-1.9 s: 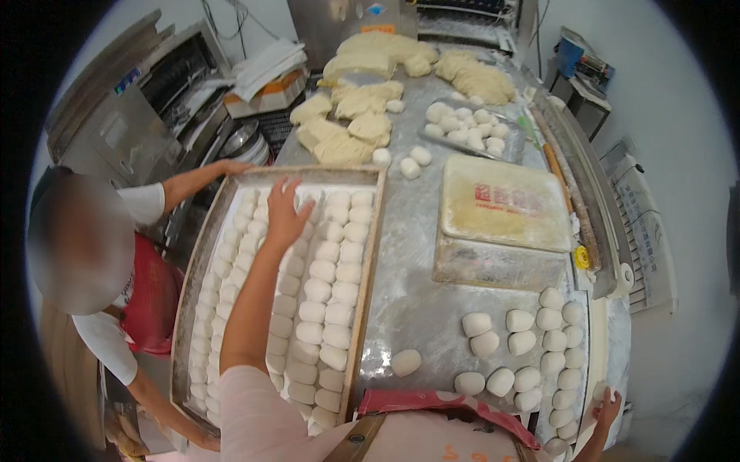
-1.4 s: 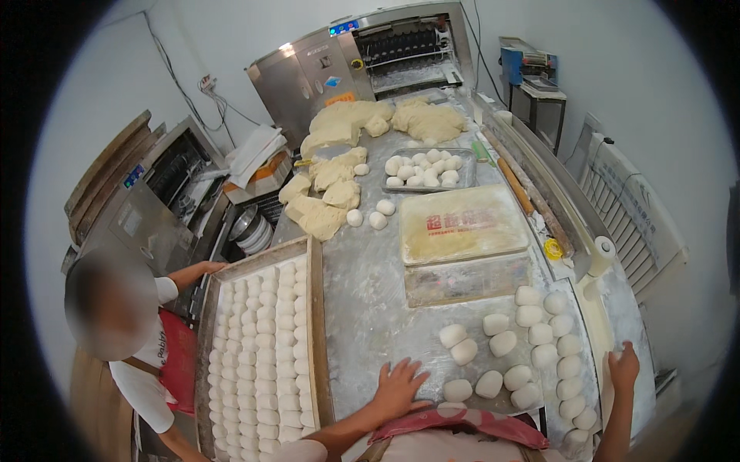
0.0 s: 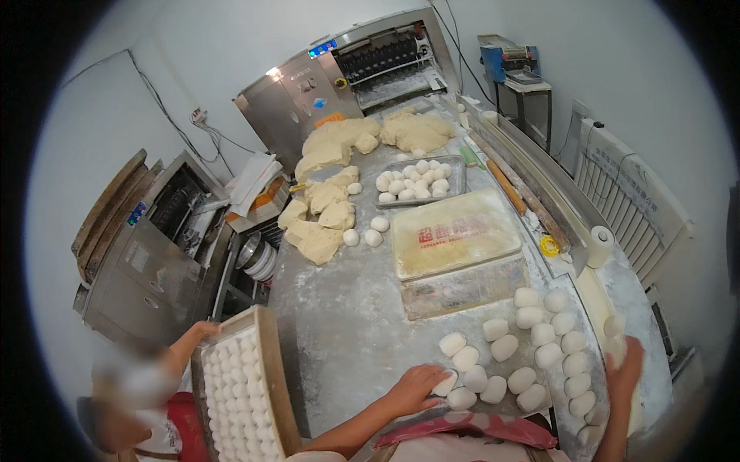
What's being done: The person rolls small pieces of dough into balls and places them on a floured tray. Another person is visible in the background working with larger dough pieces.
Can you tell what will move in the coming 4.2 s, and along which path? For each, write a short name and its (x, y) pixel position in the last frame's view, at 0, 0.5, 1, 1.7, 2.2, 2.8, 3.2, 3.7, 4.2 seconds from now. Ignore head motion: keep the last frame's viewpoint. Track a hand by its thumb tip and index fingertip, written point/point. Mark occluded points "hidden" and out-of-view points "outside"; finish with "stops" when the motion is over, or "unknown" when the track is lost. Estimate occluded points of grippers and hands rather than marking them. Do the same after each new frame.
white dough ball: (444, 382) (434, 379) (424, 375) (423, 375) (386, 369) (389, 369) (389, 369) (382, 365) hidden
white dough ball: hidden hidden hidden (444, 383) (408, 377) (409, 377) (409, 376) (402, 370) (395, 346)
white dough ball: (461, 398) (459, 398) (460, 398) (458, 398) (425, 386) (424, 387) (424, 386) (418, 378) (409, 354)
left hand: (440, 400)/(452, 374) (444, 404)/(466, 369) (443, 409)/(457, 382) (444, 406)/(456, 388) (409, 399)/(418, 378) (415, 402)/(429, 373) (416, 400)/(427, 374) (410, 392)/(419, 366) (403, 366)/(407, 342)
right hand: (610, 361)/(629, 337) (620, 377)/(641, 358) (614, 361)/(636, 330) (520, 330)/(526, 306) (628, 367)/(647, 346) (621, 368)/(635, 354) (614, 355)/(635, 319) (595, 326)/(604, 301) (434, 389)/(433, 377)

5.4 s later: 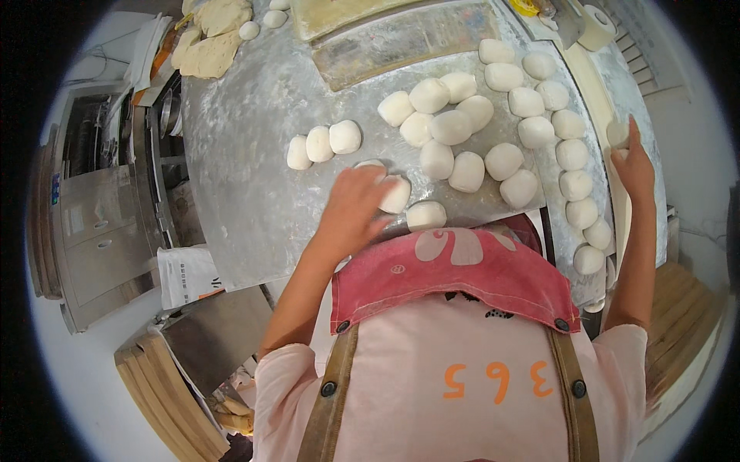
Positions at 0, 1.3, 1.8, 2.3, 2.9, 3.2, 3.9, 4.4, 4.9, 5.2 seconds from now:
white dough ball: (370, 171) hidden (301, 188) stops
white dough ball: (393, 194) (322, 182) (323, 185) stops
white dough ball: (425, 216) (347, 185) stops
white dough ball: (417, 128) (417, 128) (417, 128) (417, 128) (417, 128) (417, 128) (417, 128) (417, 128) (416, 138) (410, 147)
white dough ball: hidden hidden hidden hidden hidden (434, 71) (424, 73) (416, 75) stops
white dough ball: (458, 87) (458, 87) (458, 87) (458, 87) (458, 87) (458, 87) (444, 94) (442, 87) stops
left hand: (387, 216)/(396, 181) (342, 207)/(338, 172) (388, 163)/(388, 117) (447, 148)/(445, 108) (430, 96)/(426, 65) (442, 80)/(431, 56) (455, 89)/(443, 71) (399, 103)/(409, 72) (403, 155)/(436, 128) (404, 170)/(435, 137)
right hand: (617, 147)/(627, 120) (454, 185)/(446, 160) (631, 232)/(650, 223) (629, 205)/(641, 203) (615, 155)/(628, 130) (602, 174)/(616, 147) (628, 237)/(647, 230) (627, 214)/(637, 218) (625, 188)/(642, 169) (625, 181)/(639, 163)

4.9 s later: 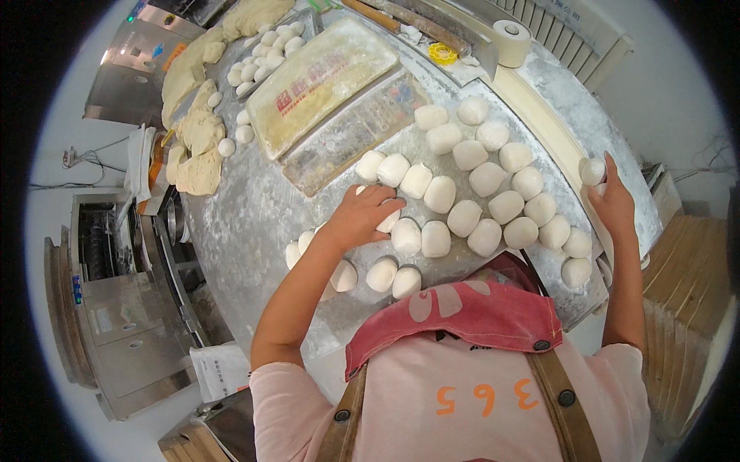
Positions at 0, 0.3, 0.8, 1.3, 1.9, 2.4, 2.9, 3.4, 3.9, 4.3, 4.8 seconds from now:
white dough ball: (362, 193) (358, 208) (354, 210) (349, 212) (349, 210) (344, 216) (330, 214) (315, 212) (301, 210) stops
white dough ball: (387, 219) (385, 229) (379, 213) (367, 226) (376, 230) (375, 225) (356, 217) (337, 210) (319, 202) stops
white dough ball: (406, 236) (406, 237) (398, 227) (392, 233) (392, 233) (396, 233) (369, 205) (349, 201) (339, 200) stops
white dough ball: hidden hidden hidden hidden hidden (571, 140) (468, 155) (390, 239) (390, 239) hidden hidden
left hand: (382, 237)/(402, 205) (386, 249)/(403, 214) (377, 233)/(396, 209) (214, 91)/(197, 69) (374, 248)/(391, 210) (388, 250)/(403, 217) (360, 220)/(367, 189) (343, 216)/(344, 187) (381, 240)/(385, 193) (405, 241)/(420, 205) (408, 241)/(415, 208)
right hand: (593, 185)/(604, 157) (591, 178)/(600, 153) (487, 163)/(489, 132) (461, 206)/(449, 179) (611, 202)/(626, 185) (571, 154)/(580, 120) (485, 171)/(485, 135) (487, 201)/(483, 184) (618, 227)/(636, 213) (607, 204)/(614, 199) (598, 195)/(615, 165)

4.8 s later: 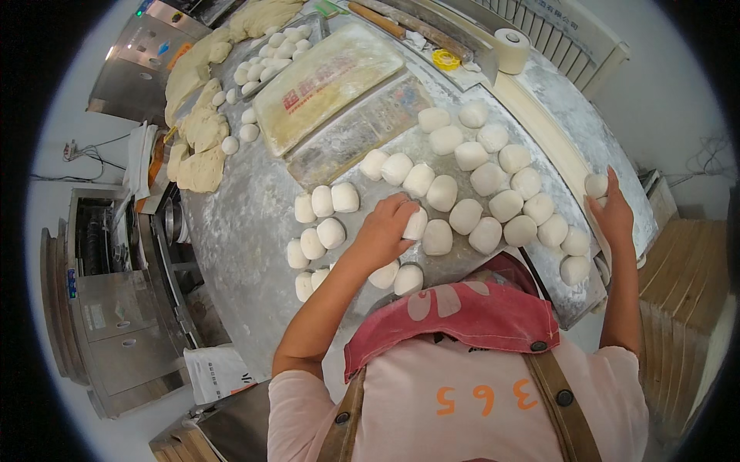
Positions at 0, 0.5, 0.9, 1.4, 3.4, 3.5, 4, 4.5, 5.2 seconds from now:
white dough ball: (375, 164) (375, 164) (375, 164) (375, 164) (294, 300) (286, 330) (345, 413) stops
white dough ball: (397, 169) (397, 169) (397, 169) (397, 169) (272, 294) (268, 327) (330, 403) (334, 398) (334, 398)
white dough ball: (419, 180) (419, 180) (419, 180) (419, 180) (255, 278) (249, 313) (323, 392) (323, 383) (323, 383)
white dough ball: (414, 224) (414, 228) (410, 233) (308, 70) hidden hidden hidden hidden hidden
white dough ball: hidden hidden hidden hidden hidden hidden (542, 121) (492, 129) (405, 225)
left hand: (410, 240)/(417, 207) (406, 242)/(422, 211) (401, 246)/(417, 220) (312, 108)/(316, 69) (255, 295)/(270, 275) (251, 331)/(260, 307) (329, 401)/(319, 394) (308, 374)/(288, 365) (313, 241)/(300, 208)
right hand: (594, 197)/(610, 167) (557, 99)/(553, 78) (620, 206)/(635, 186) (605, 211)/(619, 196) (612, 226)/(628, 210) (599, 200)/(613, 188) (550, 128)/(549, 100) (506, 130)/(502, 107) (579, 173)/(584, 148)

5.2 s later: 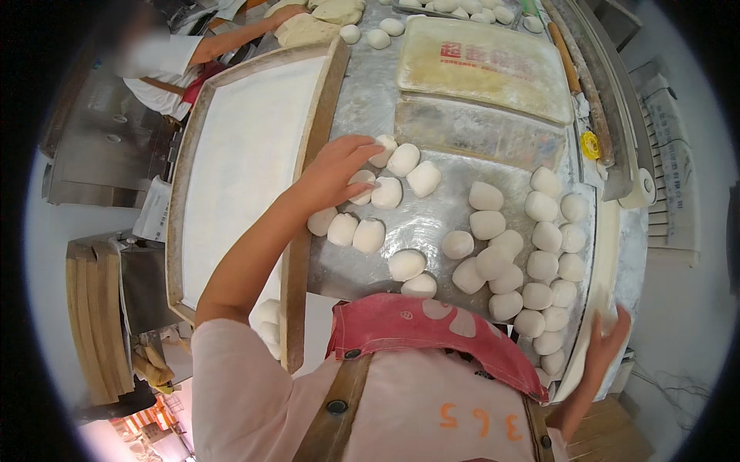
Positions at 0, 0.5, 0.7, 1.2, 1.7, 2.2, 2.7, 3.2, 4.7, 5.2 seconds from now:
white dough ball: (383, 150) hidden hidden hidden (335, 168) (249, 250) (277, 284) (276, 280) hidden hidden
white dough ball: (402, 159) (409, 165) (397, 162) (365, 155) (328, 148) (236, 235) (280, 260) (279, 259) hidden hidden
white dough ball: (423, 178) (426, 177) (427, 181) (431, 184) (320, 118) (219, 214) (281, 236) (280, 239) hidden hidden
left hand: (366, 185)/(382, 149) (403, 190)/(432, 154) (410, 194)/(439, 161) (417, 194)/(440, 168) (328, 128)/(330, 109) (221, 220)/(226, 204) (285, 248)/(271, 227) (273, 251)/(266, 240) (310, 200)/(311, 167) (422, 213)/(458, 205)
right hand: (598, 318)/(617, 305) (594, 343)/(608, 340) (597, 327)/(611, 323) (604, 291)/(626, 274) (559, 219)/(571, 194) (491, 235)/(496, 206) (591, 351)/(611, 349) (602, 313)/(622, 305) (598, 367)/(620, 365) (593, 340)/(603, 341)

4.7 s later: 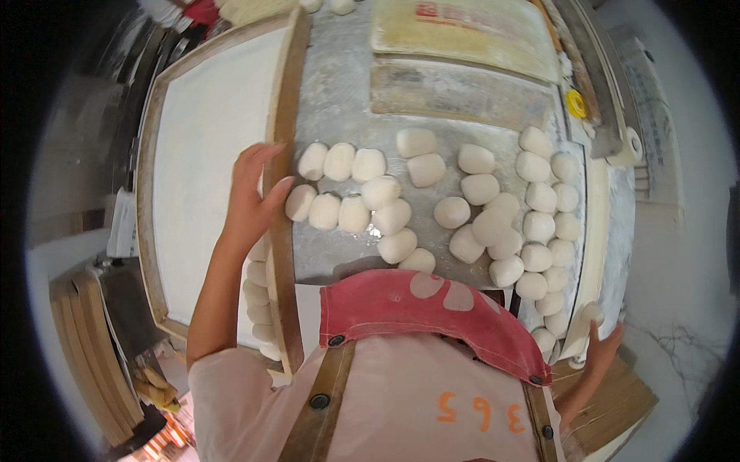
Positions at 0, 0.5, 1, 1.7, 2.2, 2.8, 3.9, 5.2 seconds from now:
white dough ball: hidden (601, 198) (599, 241) (535, 142) (508, 140) stops
white dough ball: (452, 213) (452, 213) (452, 213) (450, 205) (450, 206) (450, 203) (425, 186) hidden
left hand: (284, 185)/(280, 148) (406, 183)/(445, 170) (416, 218)/(452, 188) (429, 208)/(445, 189) (416, 218)/(459, 189) (418, 209)/(459, 182) (402, 193)/(435, 167) (400, 207)/(451, 210)
right hand: (598, 322)/(619, 318) (590, 295)/(599, 296) (594, 248)/(613, 237) (535, 157)/(548, 136) (600, 297)/(624, 289) (590, 282)/(600, 283) (573, 224)/(588, 201) (593, 269)/(616, 256)

